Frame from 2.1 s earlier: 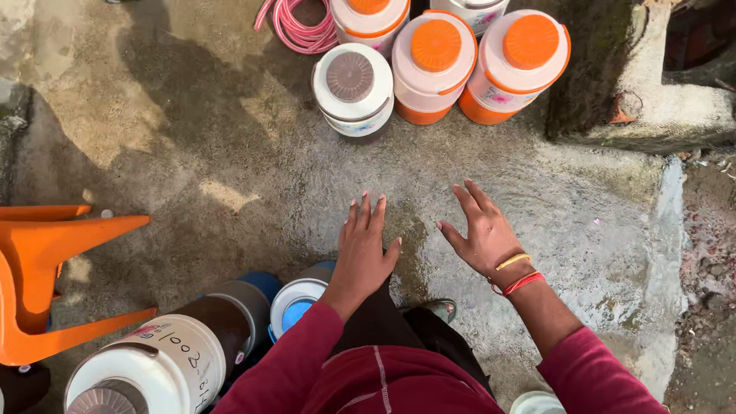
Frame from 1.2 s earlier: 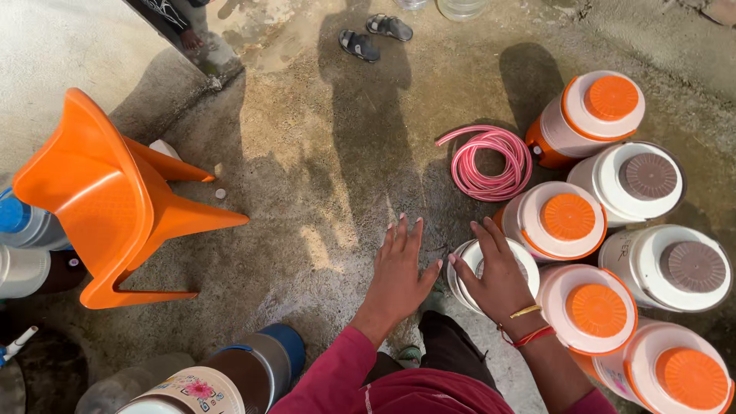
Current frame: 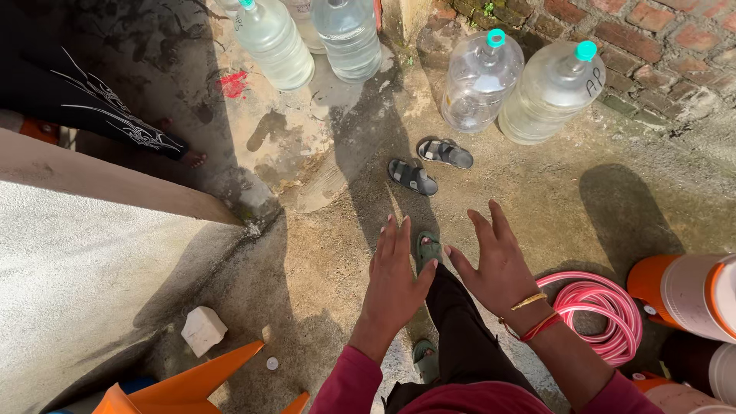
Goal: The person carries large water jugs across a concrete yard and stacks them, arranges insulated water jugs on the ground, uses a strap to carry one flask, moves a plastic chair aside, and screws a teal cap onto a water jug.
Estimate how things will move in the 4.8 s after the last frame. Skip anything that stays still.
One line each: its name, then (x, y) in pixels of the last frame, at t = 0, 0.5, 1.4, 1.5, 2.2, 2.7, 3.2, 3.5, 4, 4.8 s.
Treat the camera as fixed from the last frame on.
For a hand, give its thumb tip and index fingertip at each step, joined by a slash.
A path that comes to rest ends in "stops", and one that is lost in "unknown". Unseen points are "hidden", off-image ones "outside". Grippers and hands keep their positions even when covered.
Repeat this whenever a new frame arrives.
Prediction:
large clear water jug with teal cap: (348, 37) (348, 37) (348, 37) (348, 37) (364, 43) (363, 74) (343, 93) (344, 104) (348, 128) (336, 142)
left hand: (431, 263)/(402, 219) (366, 146)/(341, 118) (293, 29)/(285, 12) (291, 26)/(283, 9) (282, 36)/(283, 25) (283, 11)/(289, 11) (295, 24)/(300, 33) (306, 38)/(310, 42) (311, 49)/(315, 54) (314, 79)/(328, 80)
right hand: (450, 251)/(473, 209) (389, 133)/(403, 101) (324, 48)/(343, 37) (323, 41)/(343, 31) outside (319, 19)/(328, 33) (287, 54)/(292, 62) (306, 45)/(299, 42) (291, 78)/(295, 78) (314, 74)/(314, 74)

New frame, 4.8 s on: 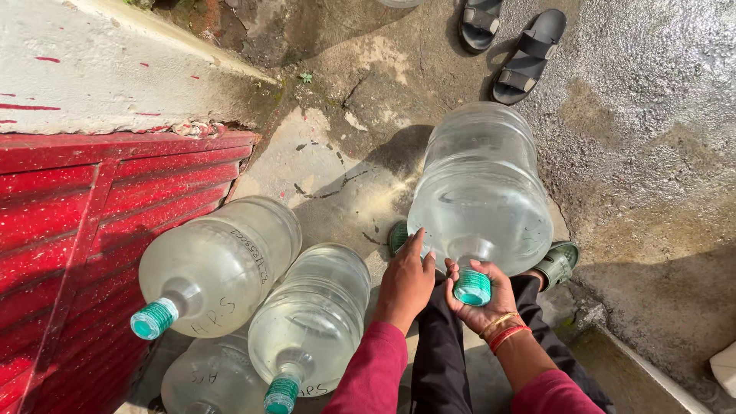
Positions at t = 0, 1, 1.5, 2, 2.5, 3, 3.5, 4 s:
large clear water jug with teal cap: (480, 195) (707, 217) outside outside outside outside outside outside
left hand: (441, 241)/(425, 212) (593, 259)/(571, 224) (667, 243)/(644, 214) (717, 199)/(691, 177) outside outside outside outside
right hand: (457, 241)/(433, 242) (683, 277)/(675, 279) outside outside outside outside outside outside

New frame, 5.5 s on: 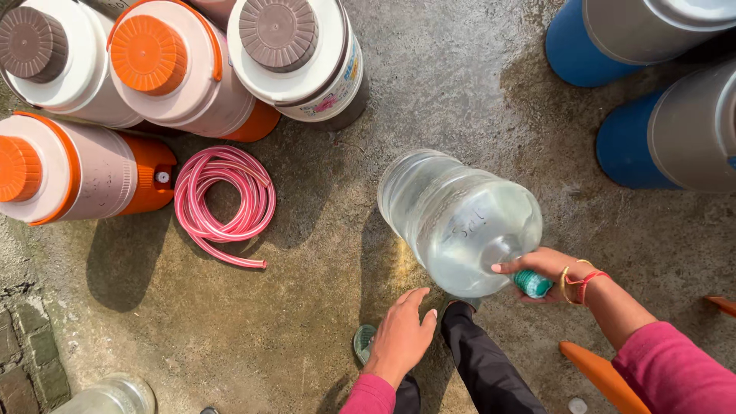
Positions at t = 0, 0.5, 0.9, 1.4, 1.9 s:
large clear water jug with teal cap: (462, 223) (453, 194) (465, 143) (503, 56) (513, 35)
left hand: (431, 313)/(421, 289) (442, 280)/(431, 258) (412, 249)/(405, 232) (406, 198)/(398, 184) (507, 78)/(491, 74)
right hand: (490, 269)/(504, 270) (486, 205)/(490, 184) (534, 168)/(541, 159) (597, 37)/(600, 24) (602, 68)/(604, 64)

